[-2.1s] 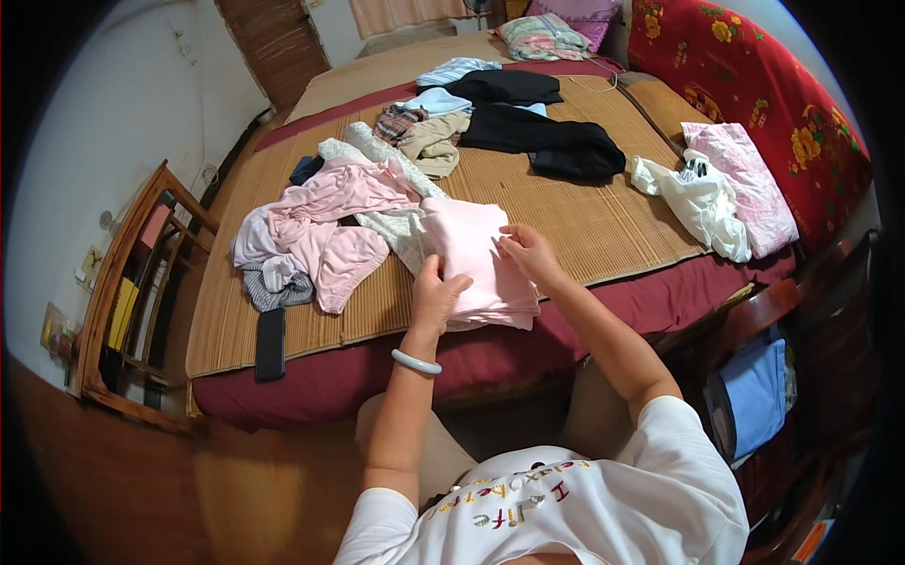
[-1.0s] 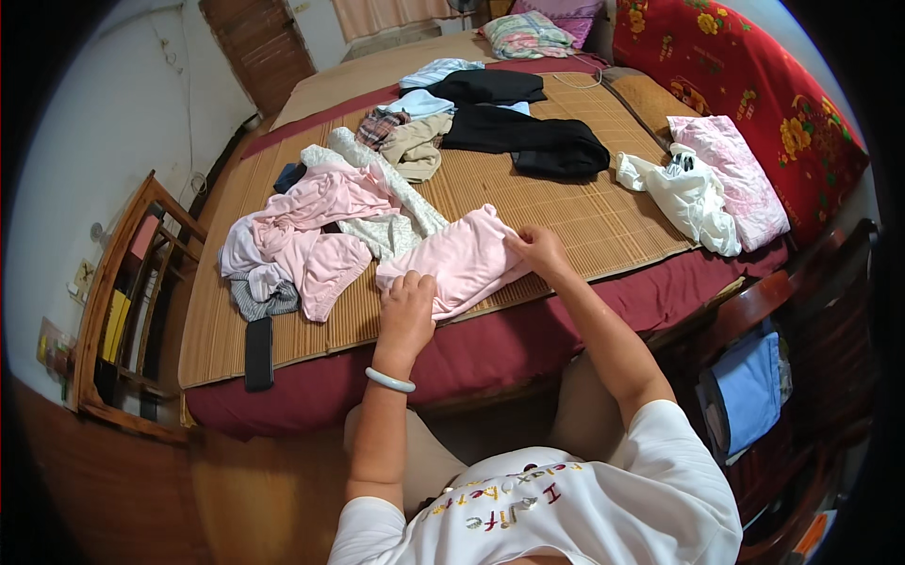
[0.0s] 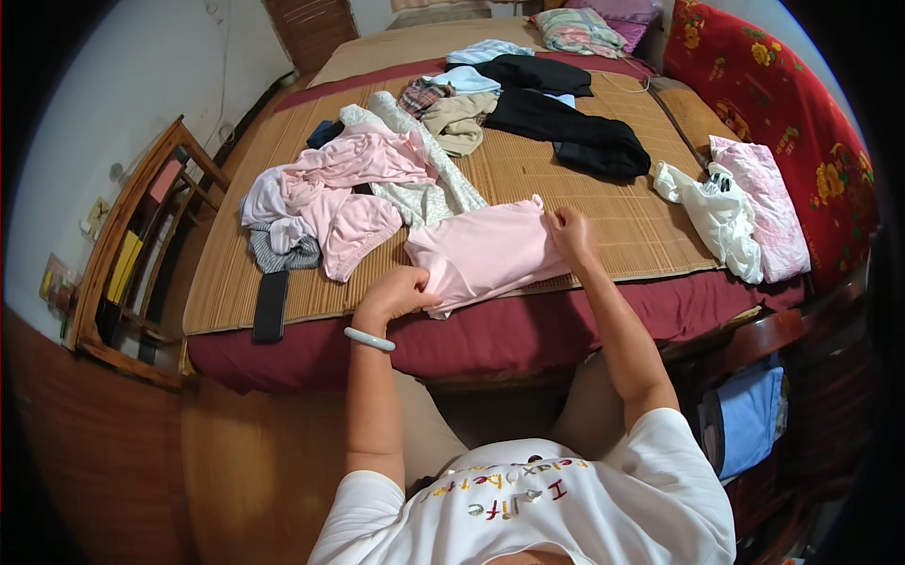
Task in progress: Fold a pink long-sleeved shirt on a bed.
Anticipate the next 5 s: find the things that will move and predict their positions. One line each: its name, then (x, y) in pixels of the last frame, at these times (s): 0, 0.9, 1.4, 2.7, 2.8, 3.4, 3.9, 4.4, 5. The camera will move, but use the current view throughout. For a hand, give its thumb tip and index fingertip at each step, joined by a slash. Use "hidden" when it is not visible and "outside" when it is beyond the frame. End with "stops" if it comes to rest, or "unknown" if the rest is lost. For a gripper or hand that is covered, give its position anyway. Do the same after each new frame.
left hand: (439, 302)/(419, 299) (423, 234)/(410, 249) (418, 232)/(406, 241) (481, 267)/(458, 232) (481, 267)/(453, 233) (485, 262)/(464, 229) (468, 265)/(449, 236) (454, 258)/(444, 235) (463, 306)/(456, 251)
right hand: (544, 213)/(554, 223) (535, 201)/(543, 211) (523, 211)/(522, 208) (479, 244)/(488, 218) (482, 241)/(493, 215) (514, 231)/(520, 203) (513, 236)/(525, 209) (507, 233)/(517, 206) (569, 217)/(573, 213)

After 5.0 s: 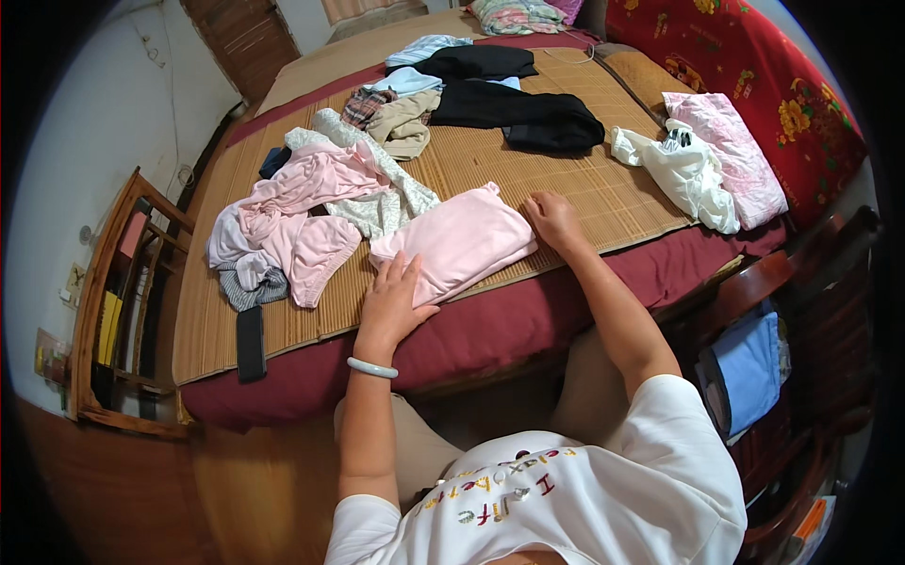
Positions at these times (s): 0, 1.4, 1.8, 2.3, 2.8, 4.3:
left hand: (433, 310)/(416, 257) (381, 285)/(385, 284) (377, 274)/(381, 274) (443, 302)/(431, 263) (443, 287)/(443, 255) (420, 258)/(409, 245)
right hand: (526, 200)/(530, 195) (531, 233)/(531, 224) (523, 218)/(527, 209) (514, 255)/(506, 222) (476, 272)/(461, 252) (499, 201)/(501, 195)

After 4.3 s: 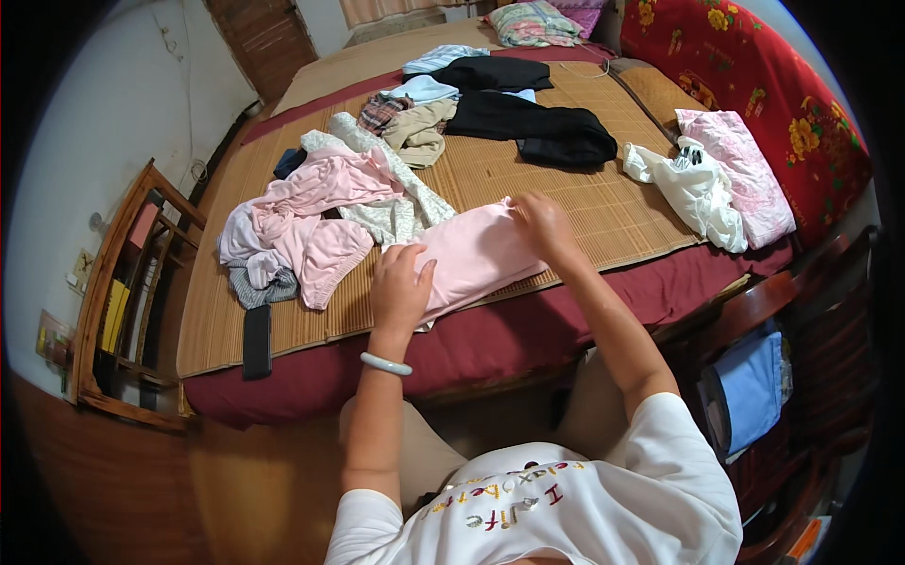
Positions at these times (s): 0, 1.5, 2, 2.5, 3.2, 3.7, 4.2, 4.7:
left hand: (434, 266)/(423, 252) (450, 270)/(419, 244) (455, 260)/(430, 232) (430, 275)/(407, 250) (453, 271)/(439, 242) (420, 266)/(402, 248) (473, 279)/(453, 248) (446, 277)/(420, 252)
right hand: (514, 213)/(515, 207) (470, 251)/(475, 222) (472, 257)/(469, 225) (493, 251)/(503, 217) (451, 276)/(451, 247) (505, 244)/(513, 216) (474, 253)/(473, 226) (515, 231)/(521, 207)

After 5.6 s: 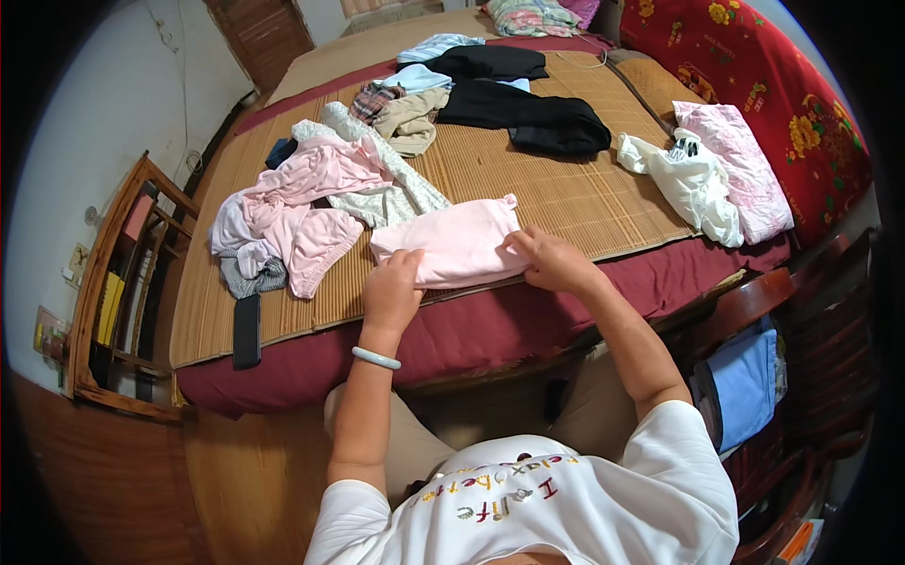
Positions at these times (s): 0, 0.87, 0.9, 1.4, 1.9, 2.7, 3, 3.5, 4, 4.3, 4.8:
pink long-sleeved shirt: (452, 244) (446, 260) (448, 264) (461, 271) (457, 262) (455, 266) (453, 264) (459, 258) (462, 264) (465, 261) (456, 266)
left hand: (411, 283)/(423, 258) (351, 243)/(339, 225) (352, 240)/(342, 222) (389, 253)/(364, 241) (391, 259)/(383, 247) (406, 296)/(390, 301) (390, 300)/(379, 305) (423, 261)/(416, 230) (425, 264)/(393, 241) (434, 258)/(407, 230) (415, 251)/(399, 229)
right hand: (534, 269)/(510, 245) (529, 189)/(529, 175) (525, 188)/(525, 176) (499, 226)/(520, 202) (504, 204)/(517, 186) (502, 226)/(518, 202) (507, 216)/(514, 198) (426, 271)/(426, 235) (492, 230)/(504, 204) (487, 227)/(498, 193) (471, 240)/(484, 207)

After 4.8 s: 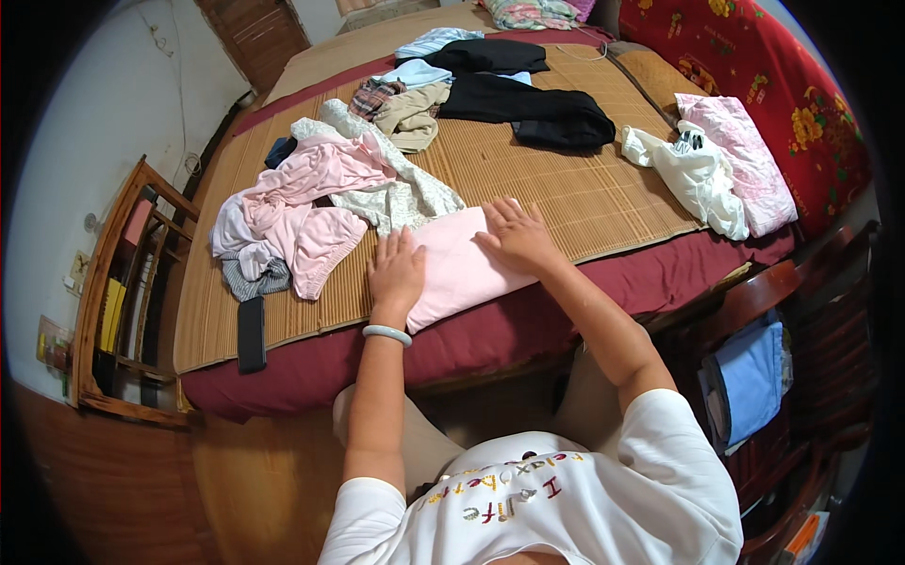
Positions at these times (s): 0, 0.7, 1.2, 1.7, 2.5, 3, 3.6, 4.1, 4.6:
left hand: (422, 249)/(405, 227) (450, 265)/(431, 233) (473, 272)/(442, 231) (464, 272)/(434, 232) (424, 251)/(403, 231) (448, 265)/(432, 233) (431, 260)/(400, 235) (464, 313)/(438, 240) (450, 271)/(422, 229)
right hand: (479, 237)/(490, 202) (471, 258)/(479, 218) (499, 234)/(506, 201) (495, 222)/(504, 199) (469, 231)/(480, 202) (464, 260)/(466, 229) (499, 238)/(513, 211) (478, 258)/(483, 219) (484, 244)/(492, 206)

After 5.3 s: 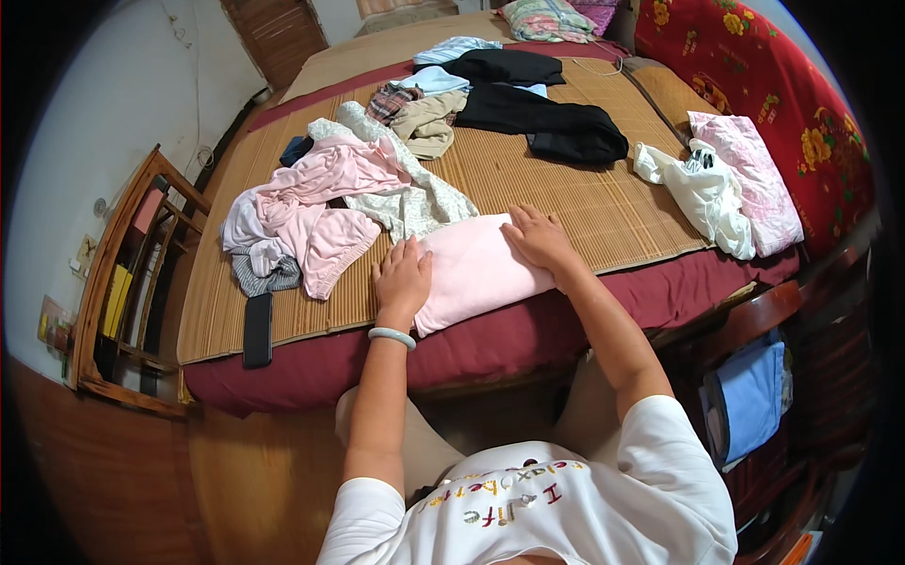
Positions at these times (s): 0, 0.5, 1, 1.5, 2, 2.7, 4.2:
left hand: (429, 256)/(410, 237) (468, 263)/(459, 231) (431, 257)/(412, 237) (478, 309)/(454, 249) (440, 339)/(413, 256) (460, 276)/(422, 235) (429, 252)/(427, 252)
right hand: (504, 228)/(515, 207) (475, 259)/(472, 227) (504, 230)/(517, 207) (475, 275)/(477, 239) (518, 246)/(535, 215) (478, 243)/(490, 211) (513, 289)/(502, 294)

